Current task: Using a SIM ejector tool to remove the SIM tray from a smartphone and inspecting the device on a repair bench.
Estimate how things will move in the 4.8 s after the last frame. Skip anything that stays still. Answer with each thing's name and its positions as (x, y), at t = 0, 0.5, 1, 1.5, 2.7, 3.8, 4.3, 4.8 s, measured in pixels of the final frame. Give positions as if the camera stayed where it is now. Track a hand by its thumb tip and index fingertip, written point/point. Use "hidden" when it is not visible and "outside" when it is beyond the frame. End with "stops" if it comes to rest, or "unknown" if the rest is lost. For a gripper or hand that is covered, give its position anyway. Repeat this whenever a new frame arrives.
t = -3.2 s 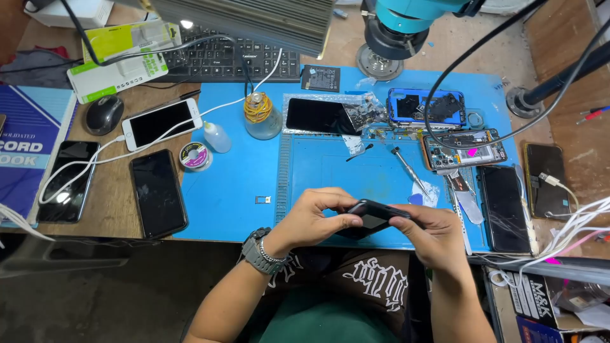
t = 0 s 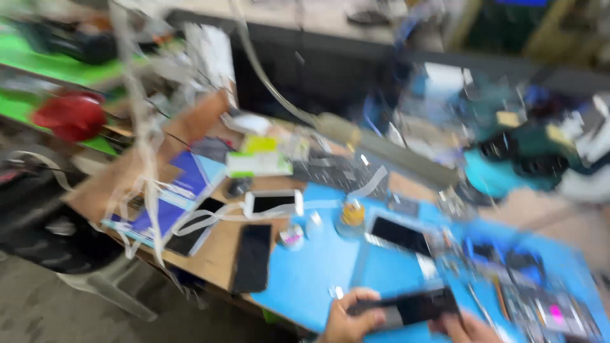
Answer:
black smartphone: (405, 309) (457, 339) outside outside outside outside outside outside
small SIM tray: (335, 293) (335, 293) (337, 286) (397, 322) hidden hidden hidden hidden
left hand: (385, 309)/(380, 296) outside (340, 287)/(342, 279) (399, 317)/(402, 316) (404, 327)/(403, 325) (362, 335)/(362, 322) (344, 322)/(345, 315) (336, 318)/(327, 329)
right hand: (446, 307)/(435, 321) outside outside outside/(424, 342) outside/(419, 339) outside/(361, 332) outside/(345, 337) outside/(344, 340)

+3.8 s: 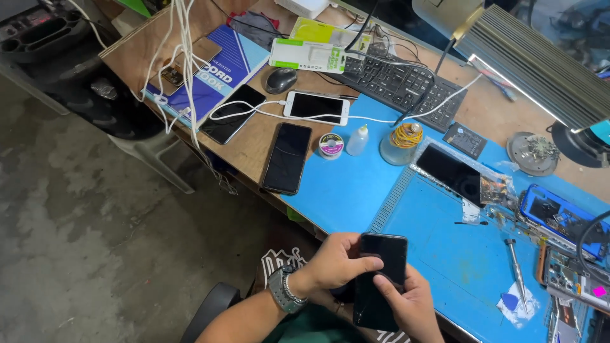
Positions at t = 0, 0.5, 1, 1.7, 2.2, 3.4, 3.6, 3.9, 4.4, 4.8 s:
black smartphone: (379, 281) (365, 268) (360, 268) (355, 304) (461, 259) (441, 257) stops
left hand: (381, 263)/(384, 252) (366, 247)/(367, 241) (359, 241)/(347, 248) (348, 300)/(377, 278) (292, 227)/(295, 227) (295, 217)/(295, 210) stops
right hand: (378, 277)/(377, 258) (362, 277)/(360, 258) (357, 276)/(358, 261) (359, 328)/(350, 329) (448, 268)/(456, 253) (436, 261)/(439, 248) stops

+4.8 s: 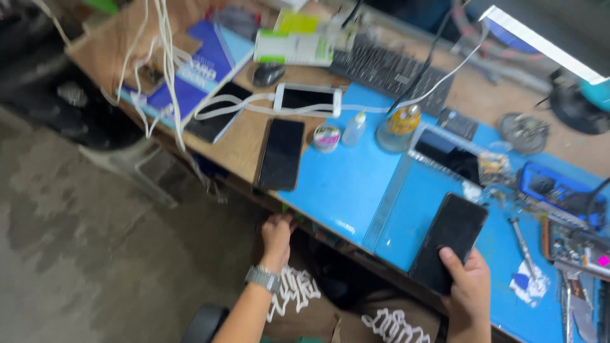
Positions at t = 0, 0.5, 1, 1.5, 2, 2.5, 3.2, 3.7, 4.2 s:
black smartphone: (449, 244) (447, 244) (446, 244) (446, 246) (447, 243) (446, 241) (335, 290) (346, 284) (340, 273)
left hand: (291, 216)/(290, 211) (294, 215)/(293, 214) (294, 216)/(294, 217) (292, 220)/(292, 218) (293, 216)/(296, 218) (290, 227)/(293, 226) (340, 300)/(352, 255) (359, 306)/(365, 276) (356, 286)/(351, 256)
right hand: (444, 248)/(446, 237) (444, 248)/(444, 235) (444, 247)/(443, 236) (445, 247)/(444, 232) (446, 246)/(445, 233) (445, 245)/(444, 230) (376, 310)/(390, 281) (370, 265)/(368, 263) (368, 294)/(364, 298)

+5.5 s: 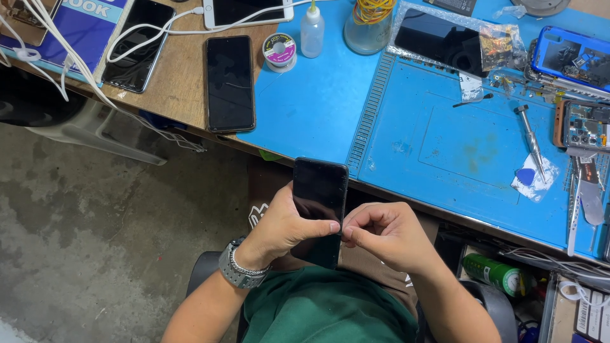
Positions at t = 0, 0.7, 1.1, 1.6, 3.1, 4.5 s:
black smartphone: (319, 212) (321, 226) (321, 229) (318, 225) (333, 213) (434, 150)
left hand: (342, 230)/(328, 194) (343, 240)/(335, 211) (343, 247)/(338, 221) (346, 259)/(344, 237) (357, 228)/(354, 219) (269, 156)/(271, 158)
right hand: (342, 234)/(344, 239) (342, 243)/(349, 251) (343, 246)/(349, 252) (374, 222)/(379, 221) (349, 246)/(346, 223) (438, 175)/(435, 153)

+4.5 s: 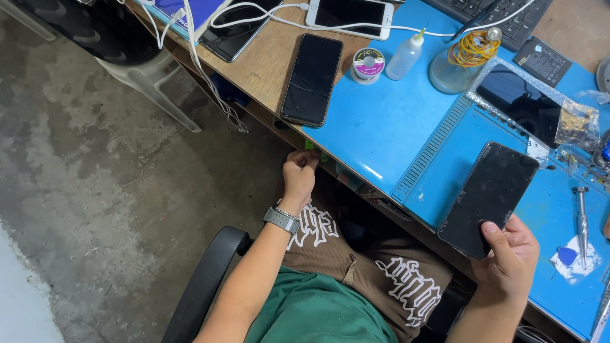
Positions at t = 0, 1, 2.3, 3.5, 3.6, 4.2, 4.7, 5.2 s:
black smartphone: (488, 200) (484, 205) (372, 253) (403, 216) (404, 215) (401, 214) stops
left hand: (317, 156)/(319, 158) (314, 156)/(312, 161) (385, 261)/(397, 232) (407, 216)/(399, 220) (407, 235)/(398, 224) (399, 252)/(388, 225) (400, 254)/(393, 223) (395, 254)/(397, 223)
right hand: (487, 224)/(486, 203) (483, 227)/(482, 204) (405, 236)/(401, 221) (408, 262)/(406, 269) (403, 263)/(403, 269) (389, 263)/(391, 266) (392, 262)/(393, 265) (397, 261)/(397, 263)

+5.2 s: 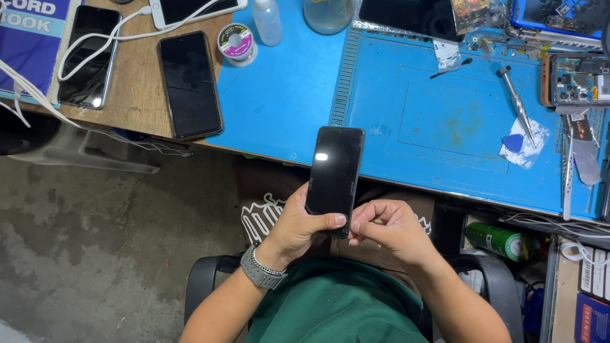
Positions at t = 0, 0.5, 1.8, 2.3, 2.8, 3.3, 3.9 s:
black smartphone: (334, 181) (321, 205) (303, 203) (408, 120) (406, 110) stops
left hand: (347, 222)/(339, 190) (345, 263)/(347, 241) (343, 234)/(341, 223) (247, 167)/(248, 162) (244, 154)/(245, 147) (251, 157)/(252, 155) (250, 154)/(253, 159)
right hand: (351, 228)/(354, 229) (373, 214)/(373, 221) (343, 244)/(346, 211) (393, 185)/(397, 137) (397, 171)/(402, 121) stops

